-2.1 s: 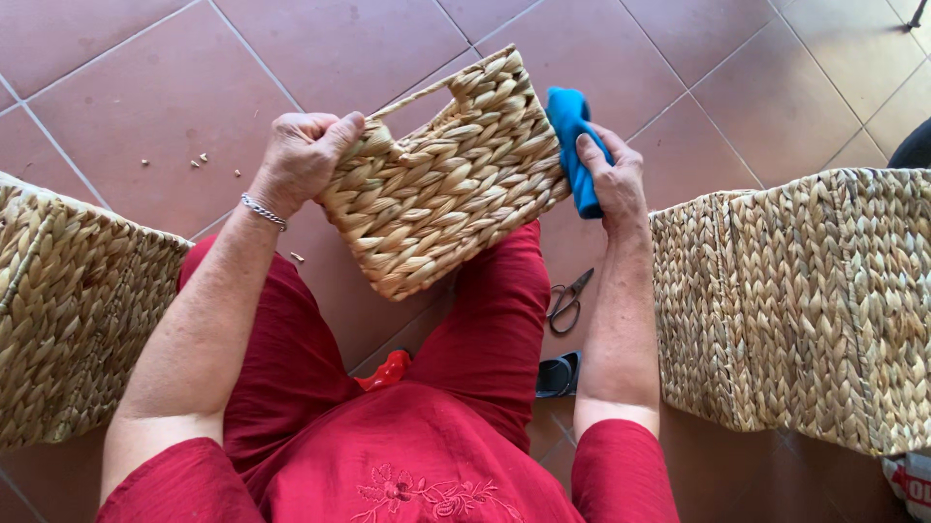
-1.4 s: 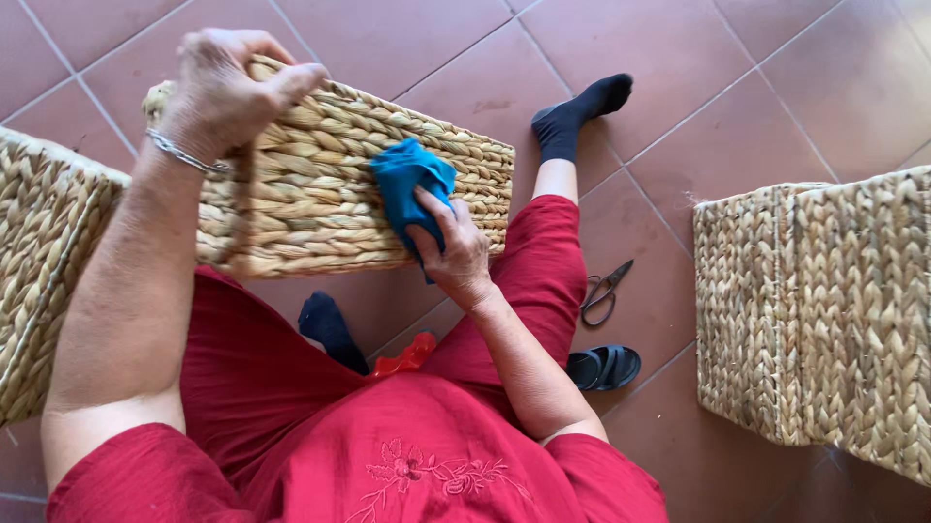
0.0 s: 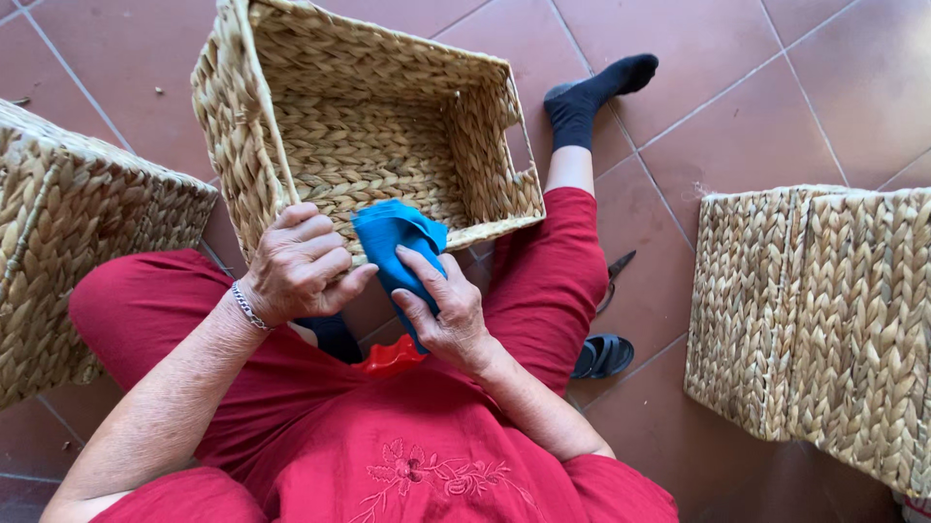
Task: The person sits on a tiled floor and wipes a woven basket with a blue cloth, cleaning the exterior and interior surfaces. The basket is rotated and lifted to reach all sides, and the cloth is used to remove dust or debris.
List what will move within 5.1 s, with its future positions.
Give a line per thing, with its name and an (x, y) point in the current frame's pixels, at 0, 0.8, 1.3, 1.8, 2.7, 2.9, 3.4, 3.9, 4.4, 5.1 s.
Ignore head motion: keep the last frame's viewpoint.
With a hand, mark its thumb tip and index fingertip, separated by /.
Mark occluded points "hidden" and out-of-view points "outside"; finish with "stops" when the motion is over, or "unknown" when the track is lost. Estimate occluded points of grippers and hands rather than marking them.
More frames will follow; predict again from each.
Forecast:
small woven basket with handles: (371, 138) (370, 151) (341, 146) (361, 145) (351, 148) (349, 147) (353, 150) (360, 148) stops
blue cloth: (400, 251) (345, 267) (446, 209) (237, 64) (341, 22) (273, 15) (482, 42) (512, 69) (532, 134) (465, 201)
left hand: (374, 267)/(344, 268) (278, 228)/(284, 181) (299, 240)/(254, 178) (348, 246)/(284, 176) (328, 244)/(282, 163) (327, 243)/(281, 165) (327, 247)/(286, 167) (342, 224)/(286, 166) (340, 209)/(291, 160) (340, 188)/(289, 146)
right hand: (408, 292)/(414, 254) (359, 311)/(350, 269) (460, 228)/(459, 193) (273, 115)/(248, 70) (342, 33)/outside (298, 59)/(279, 5) (475, 44)/(487, 13) (500, 60)/(522, 37) (521, 133)/(544, 113) (467, 211)/(474, 184)

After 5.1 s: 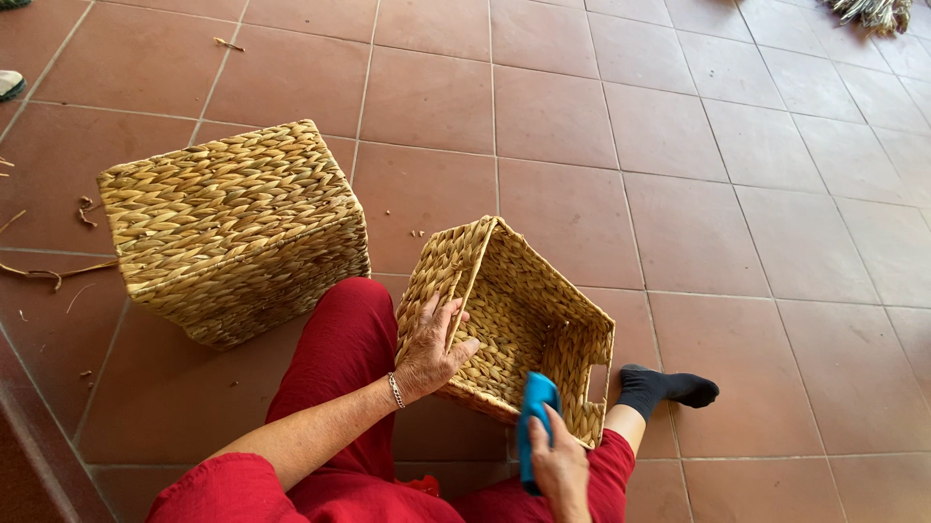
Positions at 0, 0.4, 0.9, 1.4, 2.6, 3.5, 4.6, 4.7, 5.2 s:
small woven basket with handles: (505, 334) (504, 333) (503, 330) (504, 331) (504, 328) (516, 317) (535, 317) (551, 334) (536, 355)
blue cloth: (537, 414) (515, 396) (550, 416) (512, 397) (552, 419) (600, 411) (652, 395) (678, 404) (636, 378)
left hand: (474, 346)/(462, 302) (474, 349)/(460, 297) (475, 349)/(460, 295) (473, 333)/(462, 298) (469, 374)/(455, 302) (521, 376)/(505, 334) (475, 262)/(460, 219) (476, 272)/(465, 236) (446, 335)/(419, 297)
right hand: (536, 423)/(549, 406) (512, 413)/(526, 387) (545, 419)/(563, 404) (507, 419)/(524, 389) (552, 426)/(564, 408) (606, 413)/(619, 399) (650, 395)/(680, 388) (669, 408)/(708, 404) (612, 382)/(648, 373)

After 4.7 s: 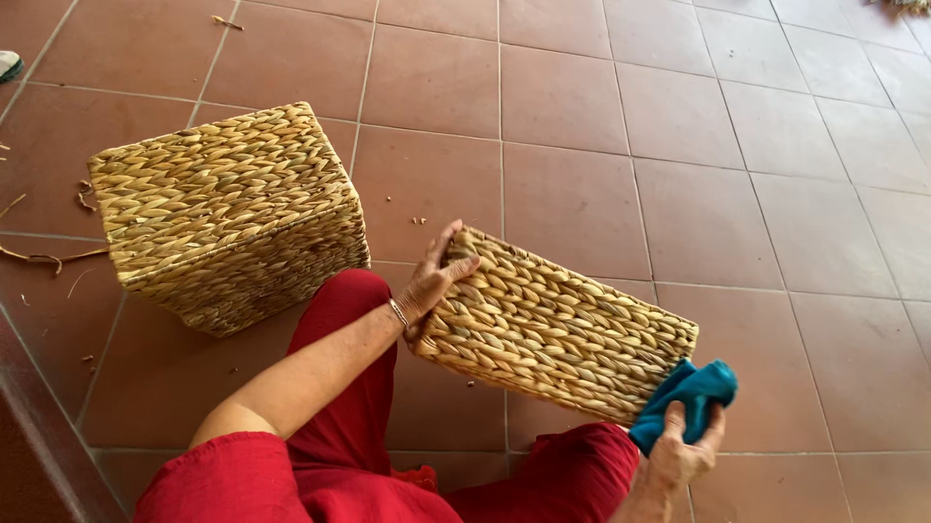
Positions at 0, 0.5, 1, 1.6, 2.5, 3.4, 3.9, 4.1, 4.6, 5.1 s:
small woven basket with handles: (553, 327) (538, 348) (526, 356) (530, 345) (539, 348) (540, 344) (542, 345) (544, 346) (539, 343) (528, 344)
blue cloth: (684, 401) (641, 373) (528, 365) (454, 368) (449, 328) (637, 351) (472, 307) (481, 302) (673, 371) (678, 366)
left hand: (475, 262)/(466, 224) (445, 326)/(418, 287) (418, 335)/(412, 313) (414, 336)/(408, 312) (421, 311)/(421, 296) (438, 315)/(425, 290) (426, 310)/(424, 292) (431, 309)/(425, 289) (440, 318)/(425, 293) (415, 316)/(406, 302)
right hand: (675, 405)/(715, 401) (616, 376)/(654, 368) (529, 400)/(534, 377) (448, 399)/(461, 379) (438, 363)/(451, 331) (618, 359)/(652, 351) (457, 337)/(476, 312) (478, 337)/(488, 307) (672, 363)/(689, 358) (675, 370)/(689, 354)

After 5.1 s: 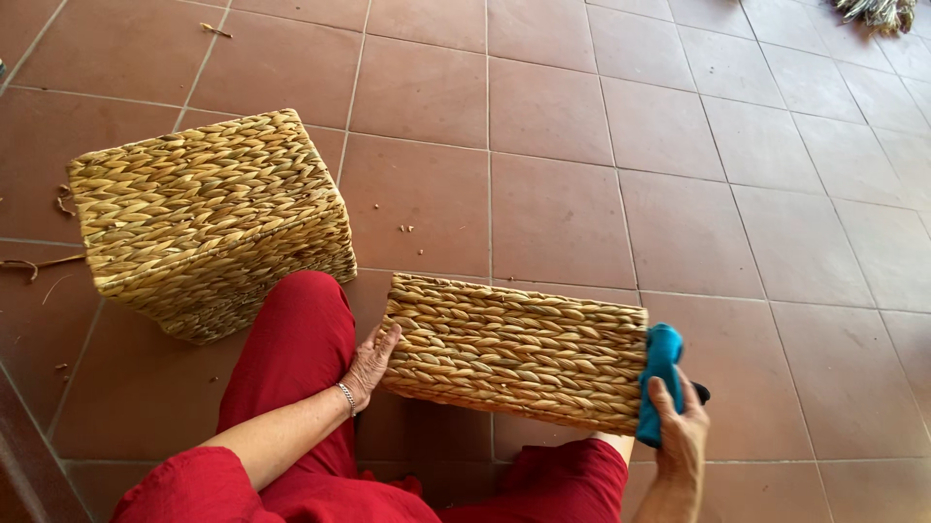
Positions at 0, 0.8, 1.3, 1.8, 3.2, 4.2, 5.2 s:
small woven basket with handles: (512, 353) (517, 362) (522, 377) (567, 398) (598, 437) (587, 435) (473, 384)
blue cloth: (659, 375) (484, 343) (653, 447) (680, 492) outside outside (482, 462)
left hand: (400, 324)/(392, 311) (486, 271)/(489, 258) (483, 300)/(466, 314) (508, 337)/(487, 356) (573, 496)/(554, 494) (544, 451)/(540, 441) (416, 297)/(417, 295)
right hand: (655, 379)/(670, 364) (466, 398)/(494, 352) (642, 460)/(673, 444) (659, 505)/(710, 498) outside outside (470, 500)/(485, 471)

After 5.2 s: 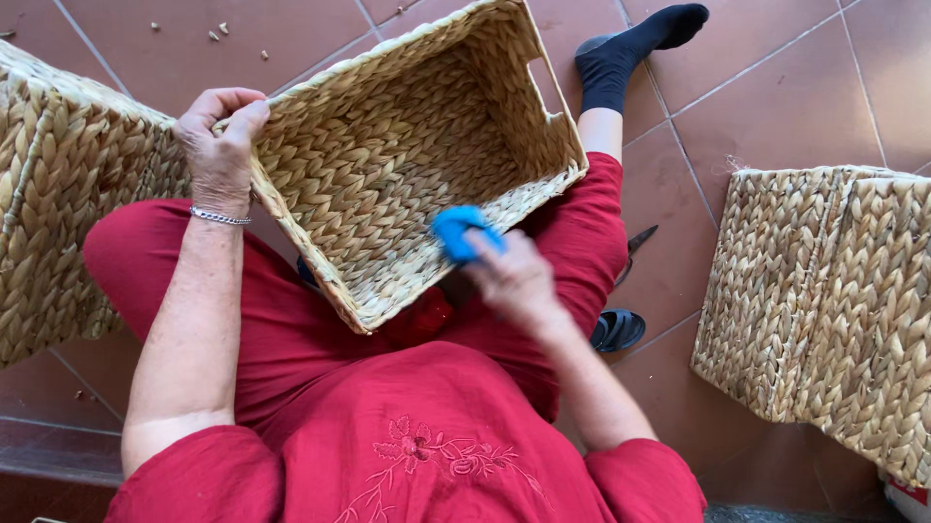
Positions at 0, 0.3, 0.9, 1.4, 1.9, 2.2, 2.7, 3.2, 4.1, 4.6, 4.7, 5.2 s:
small woven basket with handles: (407, 163) (410, 159) (420, 146) (425, 155) (425, 152) (430, 150) (426, 142) (428, 141) (428, 136) (427, 140) (429, 141) (433, 148)
blue cloth: (464, 232) (550, 174) (533, 180) (354, 258) (507, 116) (437, 70) (357, 192) (487, 76) (477, 101) (384, 183) (410, 195) (516, 40)
left hand: (257, 107)/(257, 104) (261, 90)/(269, 88) (291, 102)/(293, 101) (280, 109)/(283, 108) (282, 82)/(288, 94) (267, 76)/(296, 94) (300, 64)/(298, 70) (312, 71)/(306, 73) (312, 63)/(309, 65) stops
right hand: (472, 269)/(471, 239) (539, 197)/(554, 178) (528, 192)/(536, 178) (380, 276)/(376, 259) (511, 86)/(513, 74) (455, 28)/(442, 33) (342, 200)/(337, 180) (456, 77)/(492, 32) (450, 107)/(492, 56) (420, 202)/(384, 189) (456, 201)/(416, 198) (512, 60)/(501, 44)

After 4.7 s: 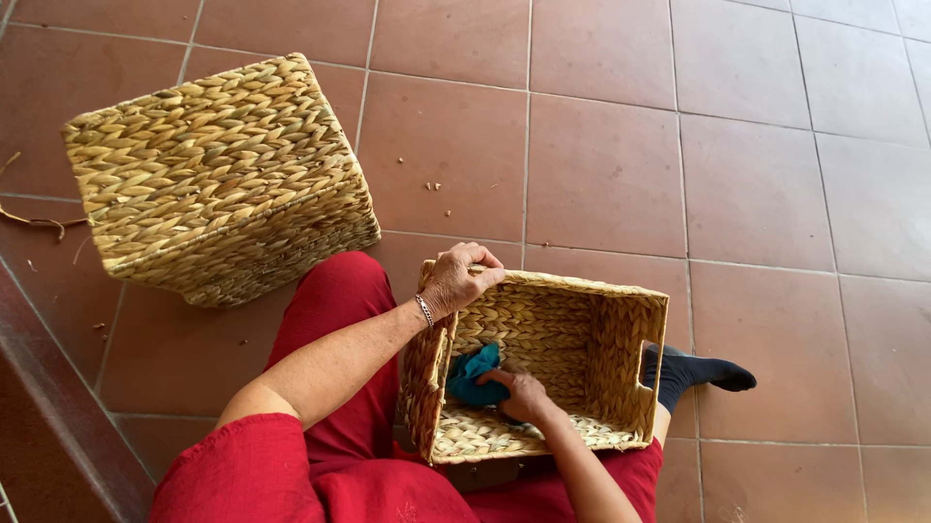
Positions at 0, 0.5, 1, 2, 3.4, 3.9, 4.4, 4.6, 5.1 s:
small woven basket with handles: (532, 363) (536, 373) (535, 384) (536, 373) (625, 353) (643, 368) (617, 367) (631, 358) (618, 365)
blue cloth: (474, 376) (615, 331) (563, 414) (546, 447) (625, 421) (559, 404) (643, 327) (557, 370) (665, 288)
left hand: (499, 275)/(492, 271) (504, 277)/(499, 275) (505, 277)/(502, 277) (581, 272)/(569, 271) (550, 332)/(544, 279) (542, 314)/(555, 296) (527, 326)/(540, 309) (517, 316)/(540, 305) (523, 311)/(544, 298)
right hand: (505, 406)/(477, 382) (606, 341)/(603, 326) (569, 424)/(567, 413) (547, 470)/(556, 437) (608, 432)/(639, 414) (556, 455)/(578, 427) (616, 358)/(655, 338) (555, 421)/(560, 382) (644, 311)/(679, 298)

